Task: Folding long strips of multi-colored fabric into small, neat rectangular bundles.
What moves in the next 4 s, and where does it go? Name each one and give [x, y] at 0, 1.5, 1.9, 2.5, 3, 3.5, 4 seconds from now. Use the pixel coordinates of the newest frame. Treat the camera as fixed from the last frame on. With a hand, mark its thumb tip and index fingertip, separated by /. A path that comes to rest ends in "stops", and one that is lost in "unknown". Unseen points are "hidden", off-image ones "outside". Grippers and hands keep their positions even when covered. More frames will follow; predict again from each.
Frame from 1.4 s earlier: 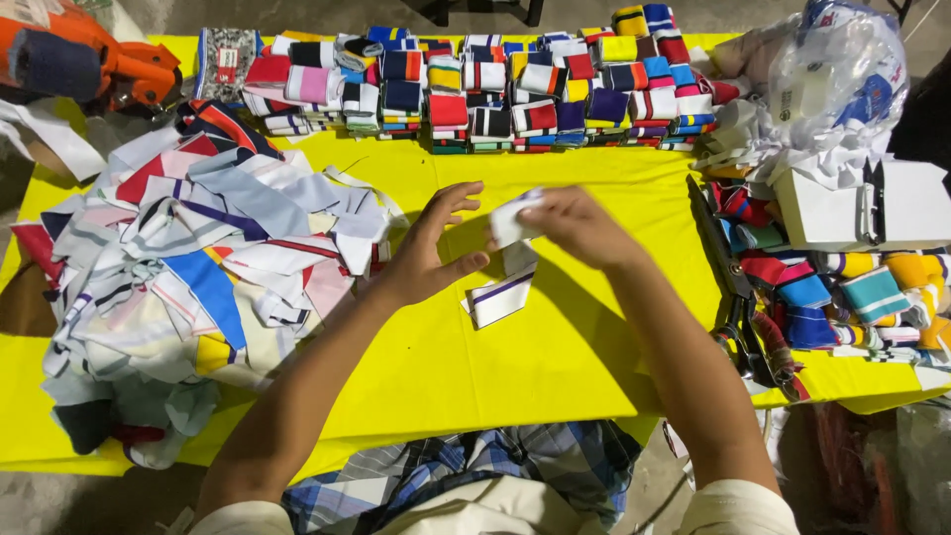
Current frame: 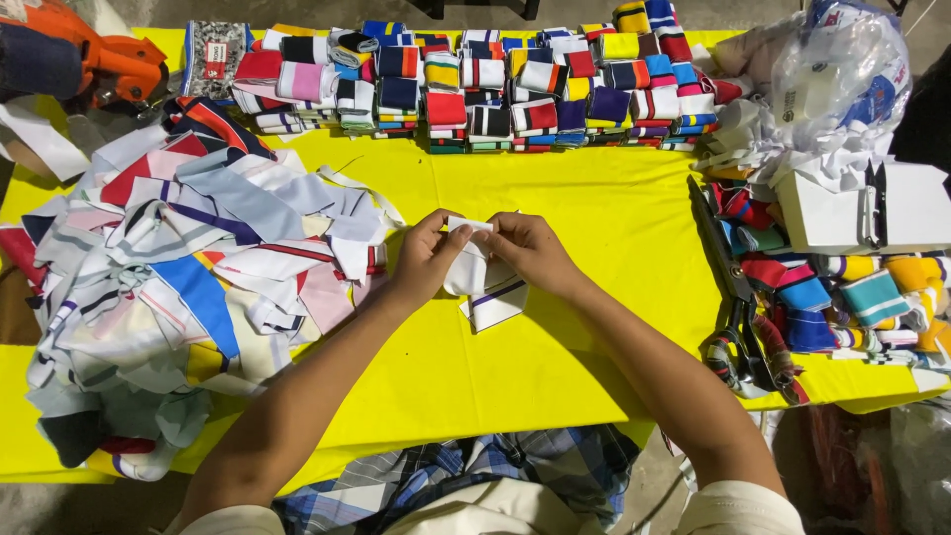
right hand: [482, 238]/[476, 249] [483, 238]/[476, 238] [481, 237]/[476, 242] [479, 235]/[473, 239] [483, 231]/[477, 246] [480, 220]/[473, 247] [466, 265]/[463, 247]

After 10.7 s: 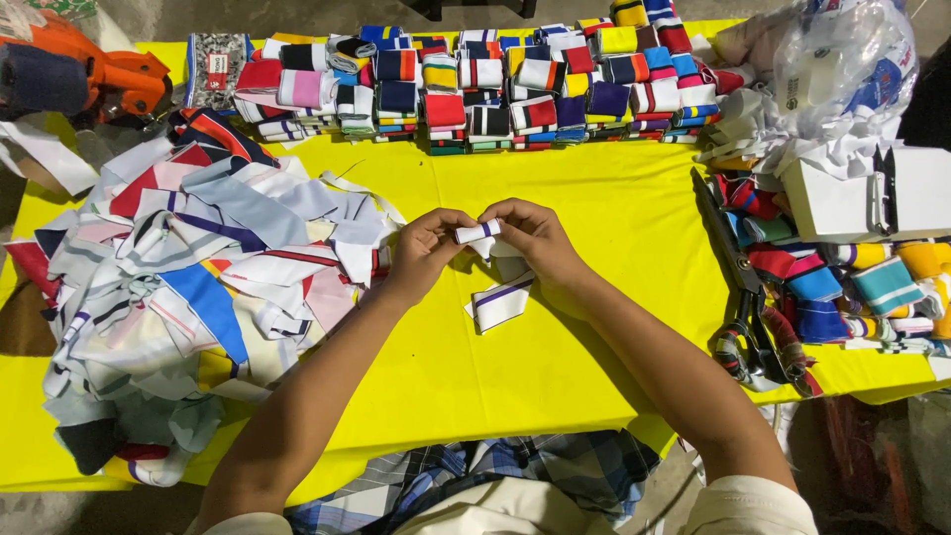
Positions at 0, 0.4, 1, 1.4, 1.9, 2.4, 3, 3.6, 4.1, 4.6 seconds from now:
white fabric strip with purple stripes: [504, 267] [507, 264] [515, 223] [533, 174] [524, 246] [497, 285] stops
left hand: [470, 234]/[474, 224] [472, 241]/[472, 220] [509, 234]/[524, 233] [460, 268]/[463, 252] [453, 260]/[431, 193] [500, 200]/[500, 184] [479, 185]/[488, 190] [481, 188]/[484, 185] [482, 187]/[485, 186] [489, 193]/[487, 184]
right hand: [494, 229]/[479, 219] [499, 221]/[482, 211] [542, 150]/[538, 131] [661, 52]/[662, 29] [586, 105]/[583, 89] [509, 194]/[504, 190] [501, 202]/[500, 207] [500, 206]/[494, 205] stops

